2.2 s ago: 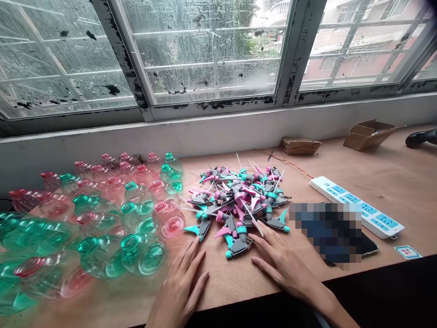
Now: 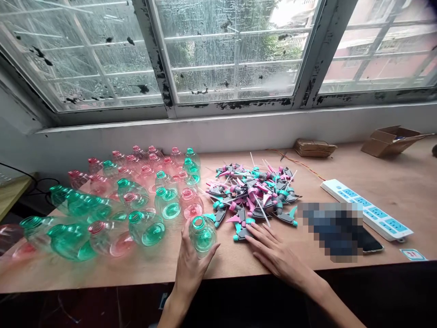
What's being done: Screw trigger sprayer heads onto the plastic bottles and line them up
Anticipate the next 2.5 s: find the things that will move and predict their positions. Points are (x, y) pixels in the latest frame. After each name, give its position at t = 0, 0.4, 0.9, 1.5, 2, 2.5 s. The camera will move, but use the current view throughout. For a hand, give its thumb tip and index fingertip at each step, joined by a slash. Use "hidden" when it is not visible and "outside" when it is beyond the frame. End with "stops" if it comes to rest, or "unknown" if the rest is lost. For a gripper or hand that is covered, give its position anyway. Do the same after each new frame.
green translucent plastic bottle: (202, 234) (204, 233) (210, 235) (213, 238) (224, 238) (233, 236)
gray and teal trigger sprayer head: (244, 233) (244, 233) (245, 253) (308, 220) (318, 224) (278, 234)
left hand: (215, 241)/(190, 219) (217, 241)/(190, 219) (222, 244)/(198, 222) (222, 247)/(202, 227) (224, 249)/(223, 227) (232, 248)/(230, 224)
right hand: (257, 251)/(243, 238) (251, 252)/(242, 229) (250, 262)/(238, 250) (327, 230)/(299, 218) (342, 228)/(307, 221) (264, 244)/(259, 237)

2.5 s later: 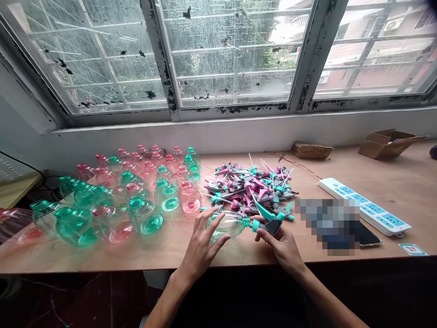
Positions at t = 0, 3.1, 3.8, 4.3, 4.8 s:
green translucent plastic bottle: (227, 225) (228, 233) stops

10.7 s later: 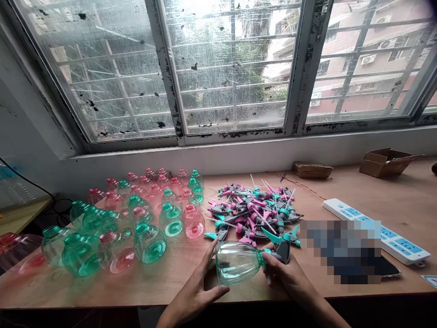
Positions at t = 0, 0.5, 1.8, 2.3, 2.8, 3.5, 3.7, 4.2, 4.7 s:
left hand: (226, 289)/(217, 237) (228, 291)/(220, 240) (227, 283)/(215, 236) (227, 279)/(215, 236) (228, 283)/(217, 237) (228, 284)/(215, 236) stops

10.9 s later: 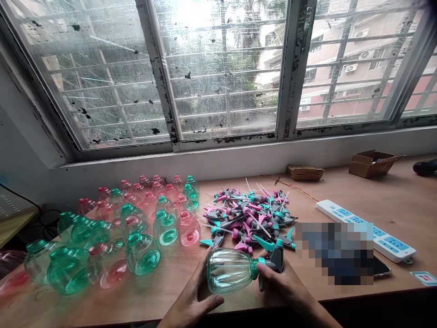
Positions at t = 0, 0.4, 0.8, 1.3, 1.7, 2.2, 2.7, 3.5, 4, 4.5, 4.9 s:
right hand: (257, 262)/(258, 264) (256, 263)/(257, 265) (256, 264)/(257, 265) (256, 264)/(257, 268) (257, 264)/(258, 268) (258, 262)/(260, 273) (258, 262)/(259, 268) (258, 260)/(260, 264) stops

